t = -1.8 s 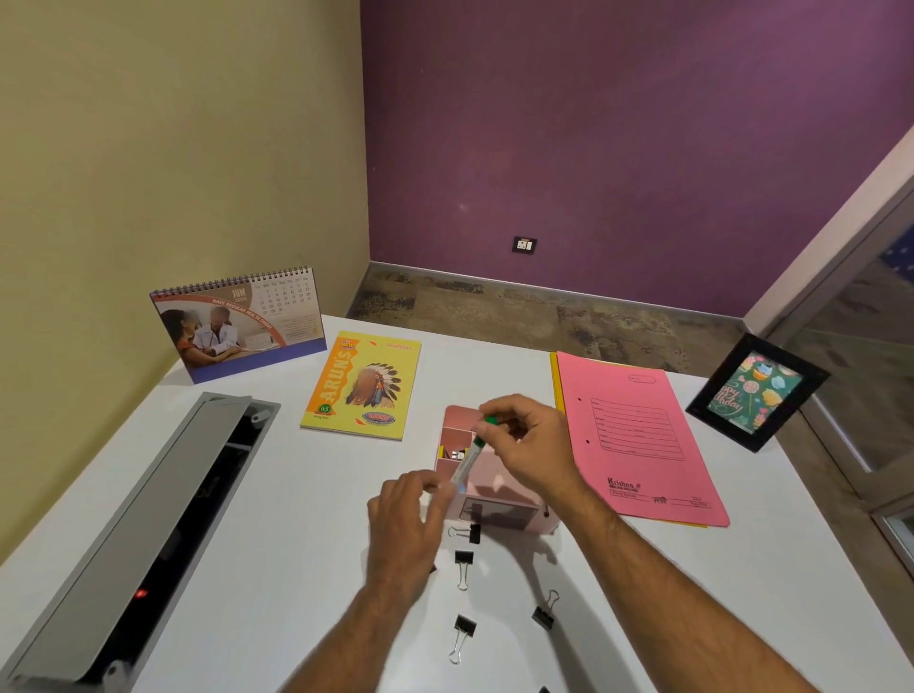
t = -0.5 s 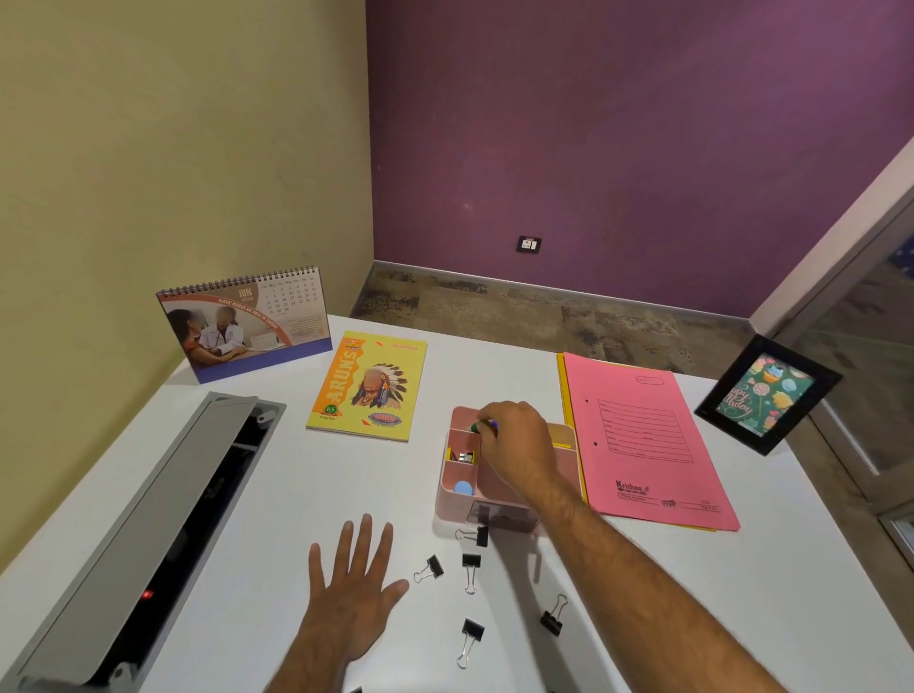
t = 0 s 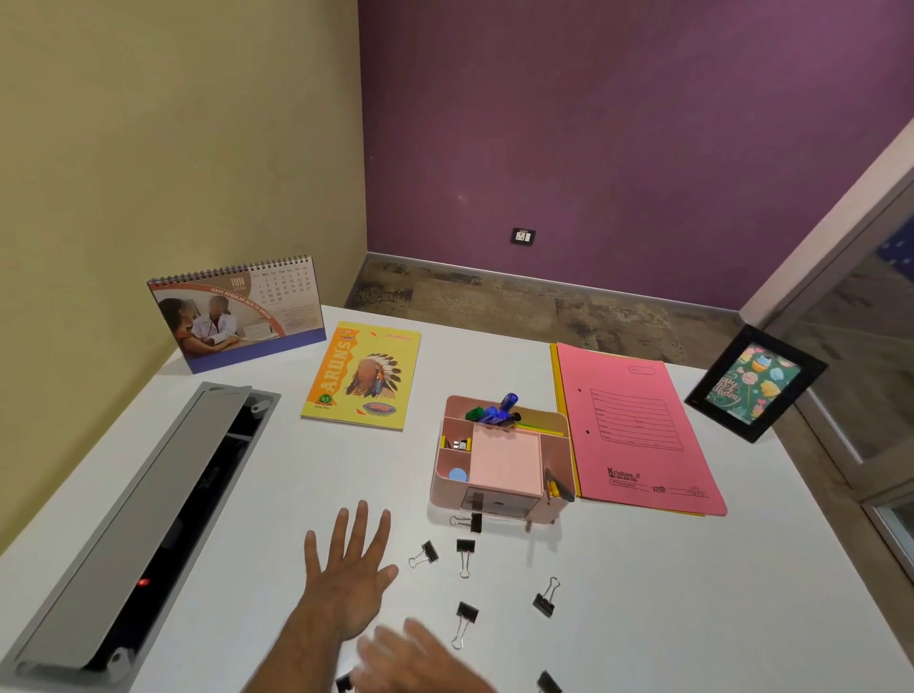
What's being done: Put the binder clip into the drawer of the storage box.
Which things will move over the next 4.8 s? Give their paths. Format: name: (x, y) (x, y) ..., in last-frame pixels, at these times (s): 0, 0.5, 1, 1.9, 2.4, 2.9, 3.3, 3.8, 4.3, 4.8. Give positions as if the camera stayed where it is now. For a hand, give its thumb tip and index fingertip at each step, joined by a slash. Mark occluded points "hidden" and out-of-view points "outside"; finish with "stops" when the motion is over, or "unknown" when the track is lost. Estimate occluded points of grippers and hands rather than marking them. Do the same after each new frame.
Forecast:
clear plastic drawer: (501, 502) (501, 502) (501, 502) (501, 502) (501, 502) (501, 502) (501, 502) (500, 500) (499, 515) (500, 525)
black binder clip: (546, 603) (546, 603) (545, 603) hidden hidden (495, 558) stops
black binder clip: (344, 683) (384, 661) (491, 604) hidden hidden hidden hidden hidden hidden hidden
left hand: (391, 560)/(386, 508) (386, 557)/(378, 550) (387, 566)/(381, 526) (389, 558)/(379, 551) (390, 552)/(380, 542) (395, 556)/(384, 538) (389, 558)/(382, 529) stops
right hand: (482, 572)/(472, 519) (378, 648)/(371, 621) outside/(500, 613) (429, 590)/(463, 517) (429, 612)/(452, 570) (431, 628)/(448, 590) (481, 527)/(492, 519) (493, 488)/(479, 492) (490, 510)/(474, 519) (490, 540)/(471, 551)

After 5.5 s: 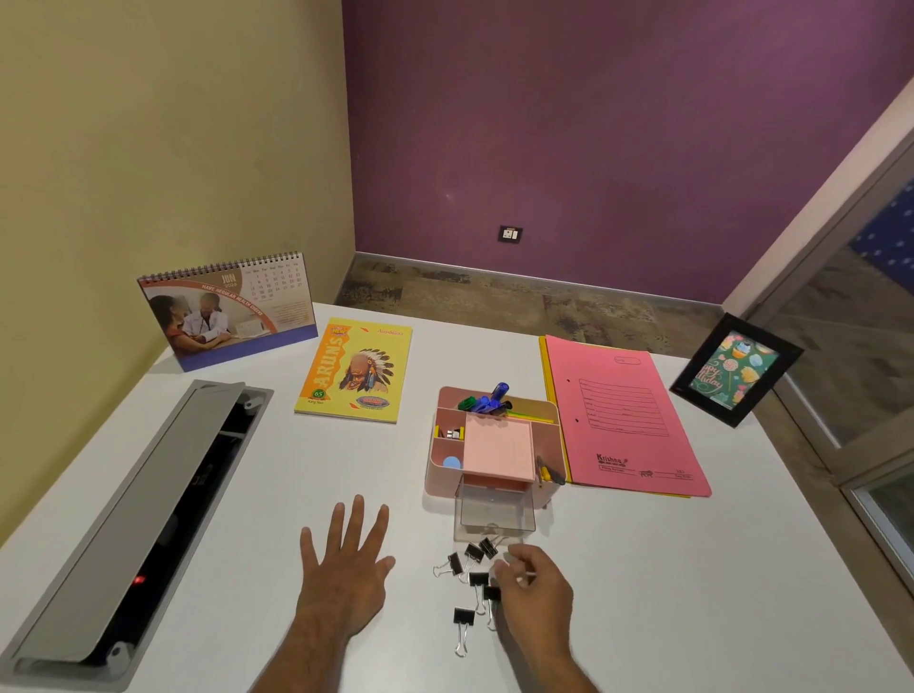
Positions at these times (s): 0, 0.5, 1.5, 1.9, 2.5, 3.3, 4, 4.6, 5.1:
black binder clip: (453, 566) (453, 566) (470, 570) (479, 550) (517, 504) (480, 498) stops
black binder clip: (474, 553) (474, 553) (474, 553) (474, 553) (481, 553) (463, 558) (453, 564) (467, 551) (468, 538)
black binder clip: (478, 583) (480, 597) (491, 506) (488, 519) (488, 519) (489, 516) (490, 514) hidden hidden
left hand: (384, 548)/(375, 535) (399, 567)/(389, 560) (462, 585)/(446, 574) (484, 562)/(475, 549) (481, 586)/(481, 567) (470, 572)/(464, 567) (450, 574)/(444, 578) (474, 561)/(463, 564) (469, 553)/(461, 552)
right hand: (497, 566)/(503, 556) (474, 602)/(483, 595) (500, 547)/(488, 521) (499, 528)/(489, 506) (514, 512)/(509, 500) (499, 538)/(484, 513) (492, 555)/(492, 541) (509, 563)/(499, 517) (493, 513)/(488, 503)

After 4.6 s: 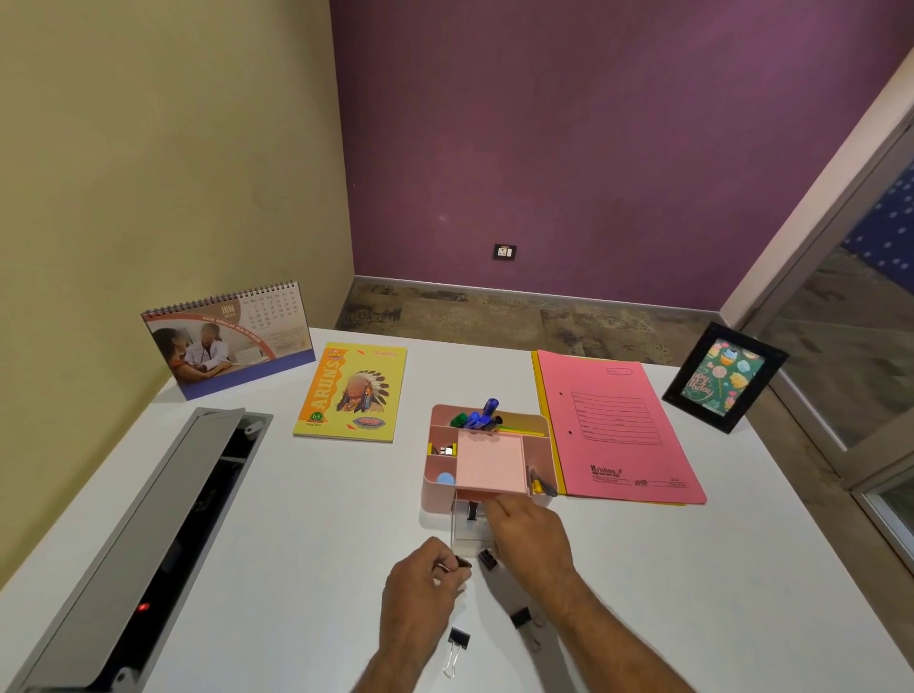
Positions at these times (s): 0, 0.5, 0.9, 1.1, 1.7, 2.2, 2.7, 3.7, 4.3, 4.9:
black binder clip: (460, 564) (461, 552) (473, 543) (480, 540) (486, 521) (484, 529) hidden hidden hidden hidden
black binder clip: (457, 642) (457, 642) (457, 642) (457, 642) (459, 633) (479, 580) (498, 518) (480, 522) hidden hidden
black binder clip: (487, 560) (487, 560) (487, 560) (487, 560) (487, 560) (487, 560) (487, 560) (487, 560) (496, 554) (500, 519)
left hand: (467, 574)/(456, 578) (462, 567)/(454, 566) (466, 561)/(462, 556) (477, 561)/(466, 540) (469, 638)/(459, 609) (495, 591)/(486, 567) (506, 560)/(483, 543) (512, 628)/(500, 568) (503, 585)/(513, 574) (506, 636)/(531, 594)
right hand: (504, 576)/(492, 530) (485, 526)/(480, 517) (482, 549)/(470, 535) (489, 546)/(482, 537) (498, 533)/(490, 520) (490, 535)/(483, 522) (498, 525)/(496, 503) (483, 537)/(475, 521) (509, 549)/(511, 533) (510, 529)/(499, 519)

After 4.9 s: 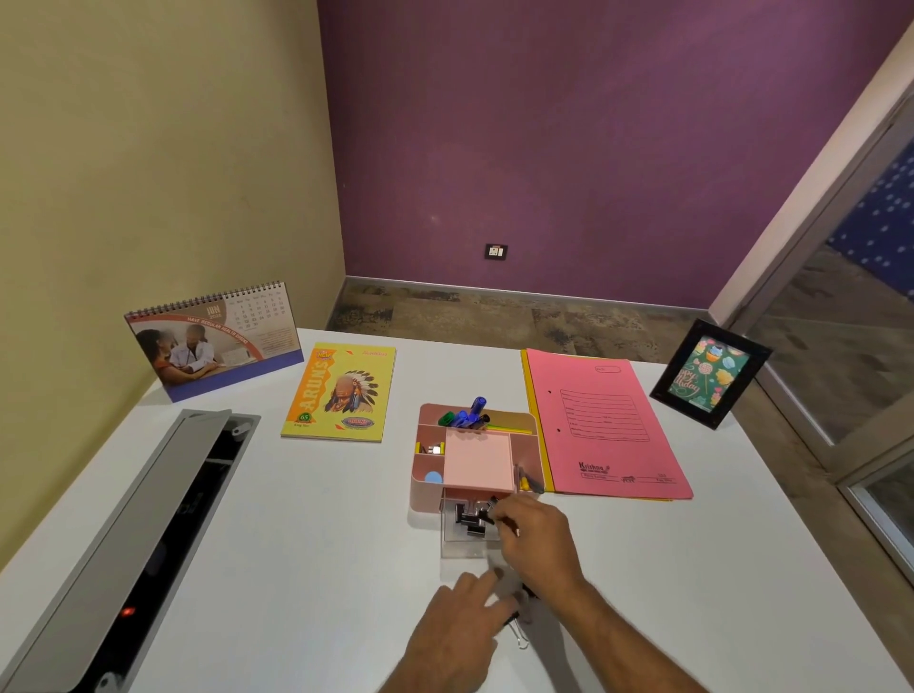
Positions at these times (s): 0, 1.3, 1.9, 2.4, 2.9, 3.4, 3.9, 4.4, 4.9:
black binder clip: (511, 619) (472, 557) (471, 522) hidden hidden hidden hidden hidden hidden
black binder clip: (528, 590) hidden hidden hidden hidden (479, 529) (475, 521) (469, 520) hidden
left hand: (493, 633)/(518, 591) (484, 563)/(476, 549) (547, 654)/(525, 595) unknown
right hand: (497, 526)/(486, 517) (486, 552)/(479, 544) (485, 542)/(468, 521) unknown

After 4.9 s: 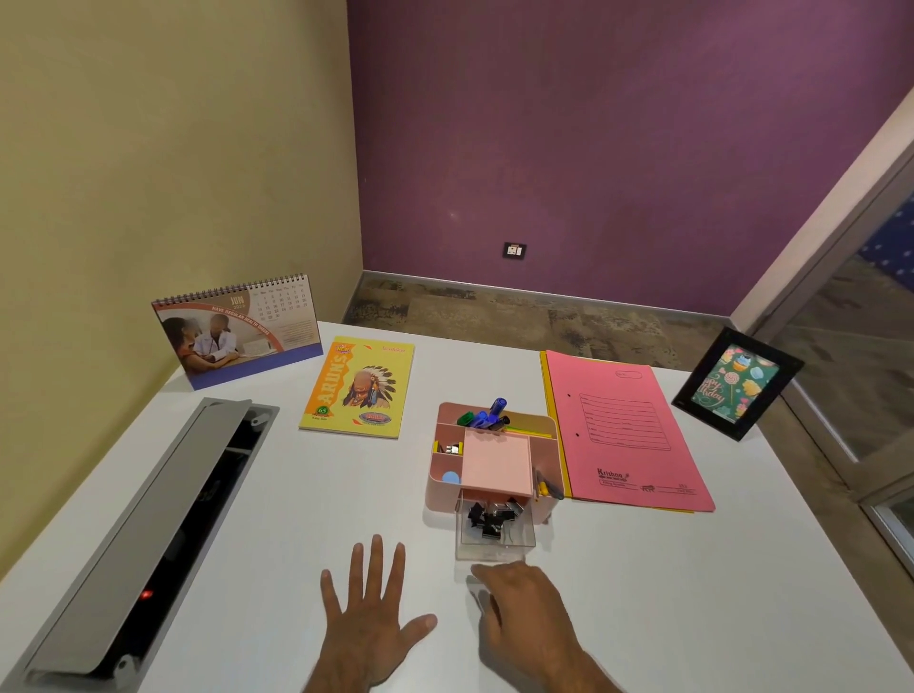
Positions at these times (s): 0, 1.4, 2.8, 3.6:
pink storage box: (496, 462) (496, 462) (488, 390) (483, 374)
left hand: (431, 612)/(397, 549) (442, 545)/(404, 502) (426, 392)/(434, 377) (433, 372)/(432, 364)
right hand: (488, 606)/(473, 579) (567, 518)/(561, 510) (546, 392)/(535, 386) (538, 380)/(530, 373)

